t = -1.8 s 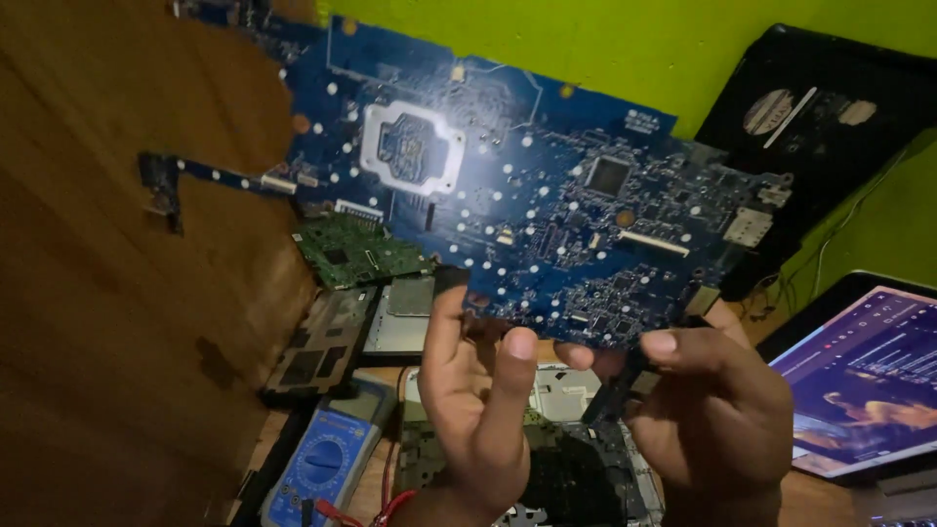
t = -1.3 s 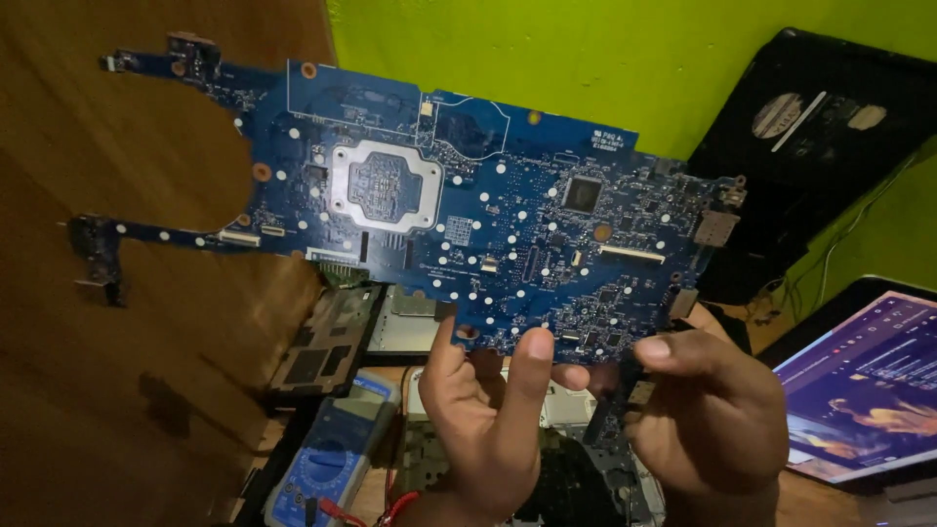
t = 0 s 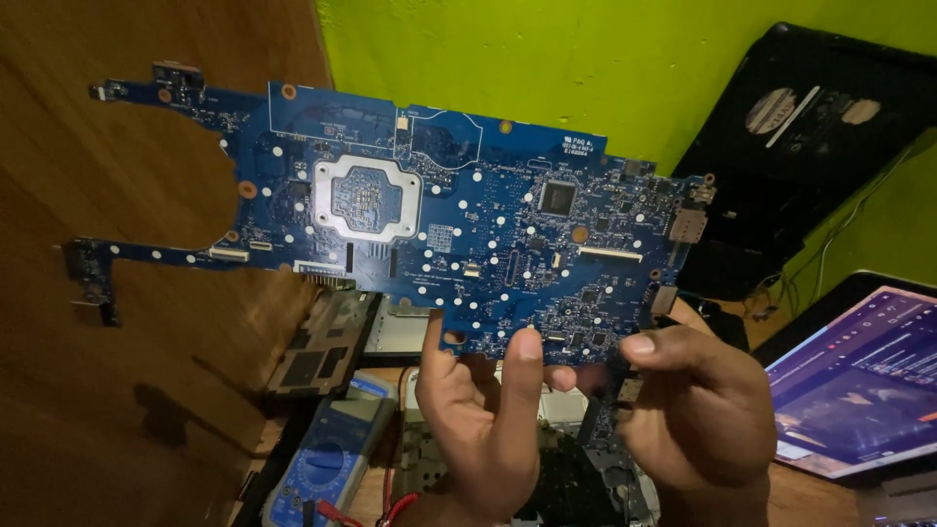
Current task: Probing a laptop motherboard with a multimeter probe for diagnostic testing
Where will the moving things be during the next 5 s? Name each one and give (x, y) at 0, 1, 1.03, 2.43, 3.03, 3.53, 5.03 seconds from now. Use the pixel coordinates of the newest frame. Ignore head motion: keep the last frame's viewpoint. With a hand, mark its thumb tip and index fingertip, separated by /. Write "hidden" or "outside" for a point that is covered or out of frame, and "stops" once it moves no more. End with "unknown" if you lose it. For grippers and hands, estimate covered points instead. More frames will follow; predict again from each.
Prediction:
blue laptop motherboard: (449, 220) (455, 219) (455, 219) (463, 210) (466, 222) (472, 185) (467, 179)
left hand: (524, 340)/(463, 292) (530, 344)/(490, 278) (531, 344)/(489, 275) (526, 325)/(474, 252) (533, 332)/(474, 264) (551, 264)/(489, 219) (564, 208)/(492, 196)
right hand: (631, 340)/(581, 255) (633, 336)/(574, 272) (632, 336)/(575, 271) (640, 343)/(646, 380) (637, 345)/(684, 386) (646, 289)/(676, 313) (639, 251)/(663, 256)

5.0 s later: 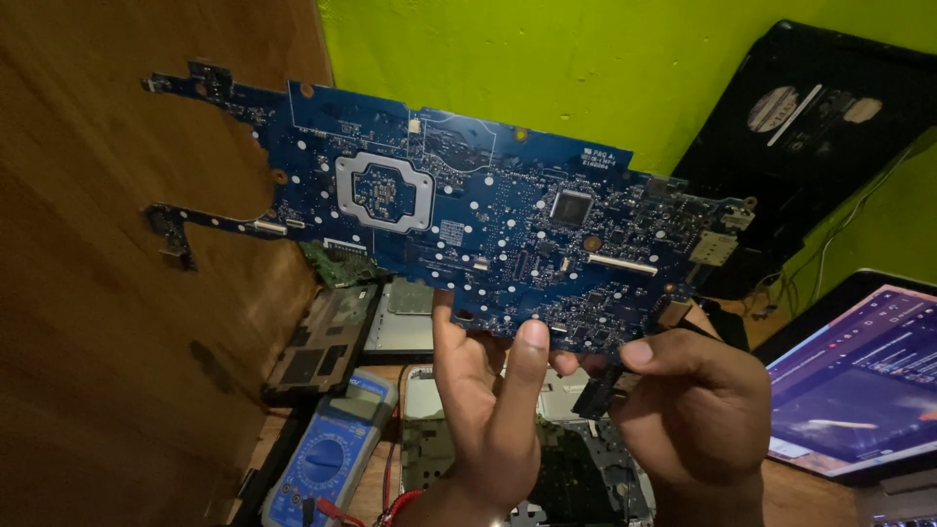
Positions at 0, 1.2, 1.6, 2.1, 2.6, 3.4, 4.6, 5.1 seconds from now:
blue laptop motherboard: (466, 218) (467, 216) (465, 215) (445, 226) (387, 308) (388, 314) (400, 313) (405, 305)
black tweezers: hidden hidden hidden (747, 385) outside outside outside outside
left hand: (531, 326)/(480, 255) (539, 333)/(472, 261) (536, 331)/(470, 258) (522, 345)/(429, 295) (469, 434)/(443, 371) (447, 455)/(421, 357) (457, 453)/(431, 346) (464, 438)/(445, 365)
right hand: (640, 349)/(656, 377) (646, 356)/(633, 370) (638, 346)/(651, 375) (761, 403)/(766, 294) outside/(539, 495) (491, 526)/(499, 517) outside/(523, 524) (513, 523)/(520, 526)

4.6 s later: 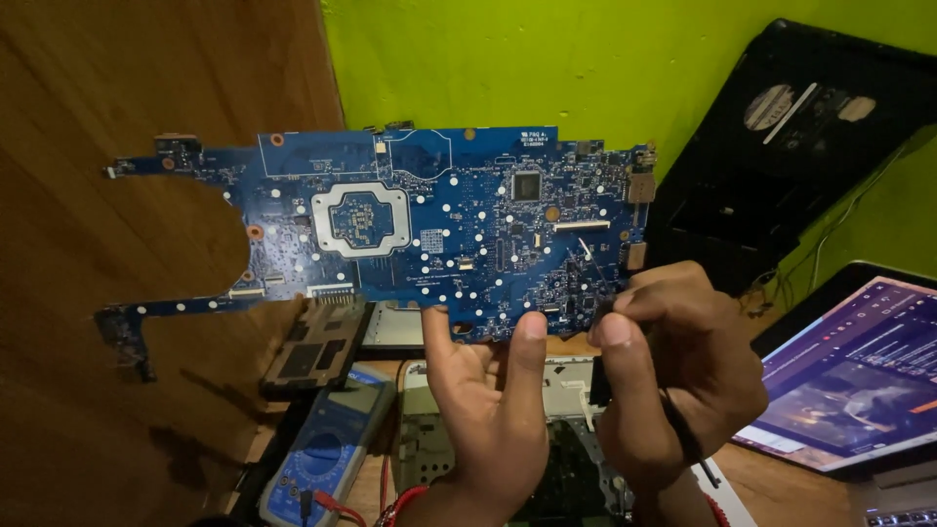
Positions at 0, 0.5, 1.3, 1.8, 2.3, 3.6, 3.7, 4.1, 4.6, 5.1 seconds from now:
blue laptop motherboard: (438, 227) (436, 229) (420, 247) (415, 232) (431, 258) (449, 228) (449, 228) (459, 227) (464, 224) (473, 219)
black tweezers: (654, 381) (650, 383) (640, 392) (735, 361) (660, 316) (664, 327) (666, 326) (670, 320) hidden hidden
left hand: (533, 324)/(467, 269) (531, 323)/(483, 288) (509, 309)/(461, 289) (505, 299)/(472, 274) (499, 329)/(433, 288) (516, 308)/(479, 255) (521, 306)/(480, 251) (529, 307)/(497, 259) (521, 312)/(437, 284) (532, 308)/(479, 333)
right hand: (618, 316)/(623, 318) (615, 318)/(621, 323) (614, 320)/(617, 327) (681, 289)/(681, 262) (565, 278)/(597, 281) (581, 291)/(568, 278) (584, 290)/(566, 274) (587, 330)/(599, 290) (619, 283)/(601, 285) (632, 270)/(588, 257)

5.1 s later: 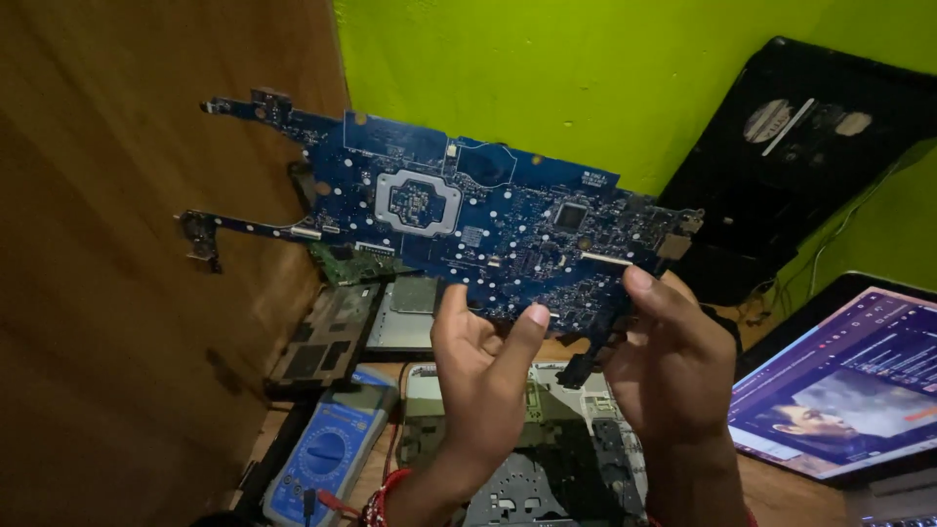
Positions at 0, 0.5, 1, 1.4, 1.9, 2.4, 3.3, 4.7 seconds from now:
blue laptop motherboard: (482, 222) (482, 224) (477, 224) (476, 224) (479, 222) (481, 223) (476, 222) (551, 150)
black tweezers: hidden hidden (726, 303) (673, 359) (639, 370) (636, 365) (615, 363) (667, 308)
left hand: (537, 310)/(485, 333) (539, 312)/(488, 329) (519, 309)/(495, 321) (527, 305)/(502, 343) (533, 309)/(499, 352) (534, 308)/(503, 346) (525, 304)/(491, 341) (560, 305)/(522, 237)
right hand: (635, 274)/(592, 261) (665, 256)/(605, 220) (740, 272)/(709, 223) (638, 309)/(650, 313) (589, 327)/(587, 335) (582, 325)/(577, 334) (566, 320)/(559, 332) (613, 263)/(598, 272)

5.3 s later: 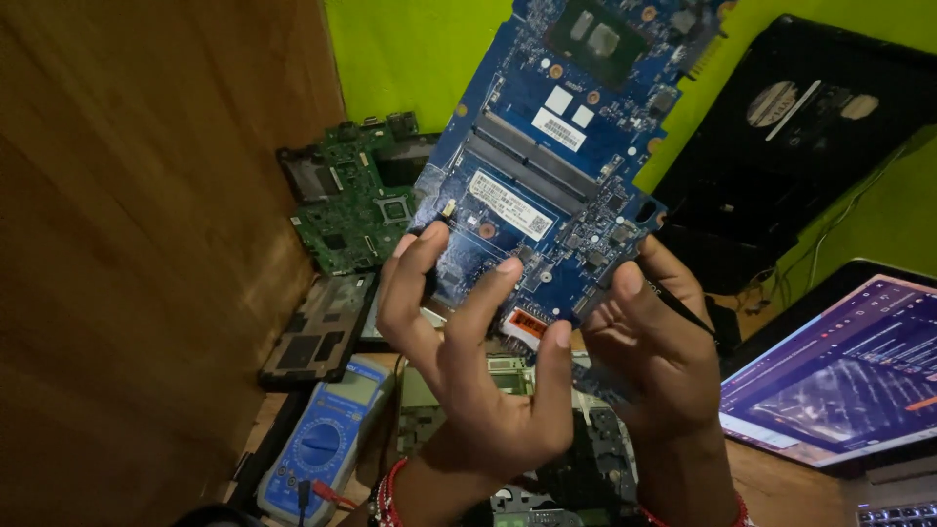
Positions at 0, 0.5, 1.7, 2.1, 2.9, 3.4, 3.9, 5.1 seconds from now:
blue laptop motherboard: (549, 141) (539, 144) (497, 283) (491, 302) (475, 318) (473, 319) (477, 318) (485, 321)
black tweezers: (672, 300) (667, 294) (709, 311) (692, 316) (665, 305) (665, 304) (669, 299) (649, 276)
left hand: (555, 327)/(514, 271) (559, 342)/(520, 298) (464, 259)/(392, 239) (461, 278)/(372, 264) (485, 314)/(347, 280) (487, 322)/(342, 276) (490, 328)/(353, 275) (504, 322)/(350, 300)
right hand: (621, 265)/(591, 225) (619, 260)/(575, 220) (648, 309)/(594, 298) (656, 309)/(621, 286) (637, 310)/(602, 283) (644, 317)/(613, 283) (641, 307)/(602, 290) (631, 291)/(598, 300)

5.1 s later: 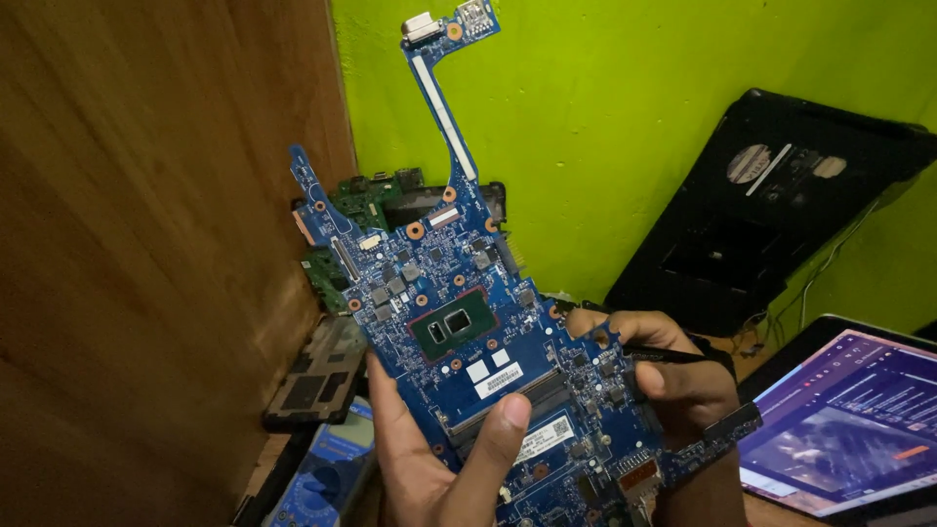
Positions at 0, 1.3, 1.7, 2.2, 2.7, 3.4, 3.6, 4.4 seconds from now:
blue laptop motherboard: (498, 384) (489, 383) (492, 369) (472, 362) (472, 366) (466, 391) (465, 362) (469, 349)
black tweezers: (651, 353) (626, 324) (719, 359) (841, 405) (718, 429) (620, 403) (618, 380) (613, 368)
left hand: (516, 385)/(369, 351) (503, 378)/(359, 385) (502, 368)/(365, 336) (491, 369)/(363, 324) (494, 365)/(347, 355) (486, 389)/(342, 358) (482, 372)/(344, 330) (488, 362)/(359, 312)
right hand: (635, 367)/(604, 371) (612, 341)/(585, 351) (669, 299)/(616, 306) (809, 368)/(818, 367) (646, 368)/(678, 387) (623, 415)/(664, 435) (618, 388)/(656, 412) (624, 375)/(652, 394)

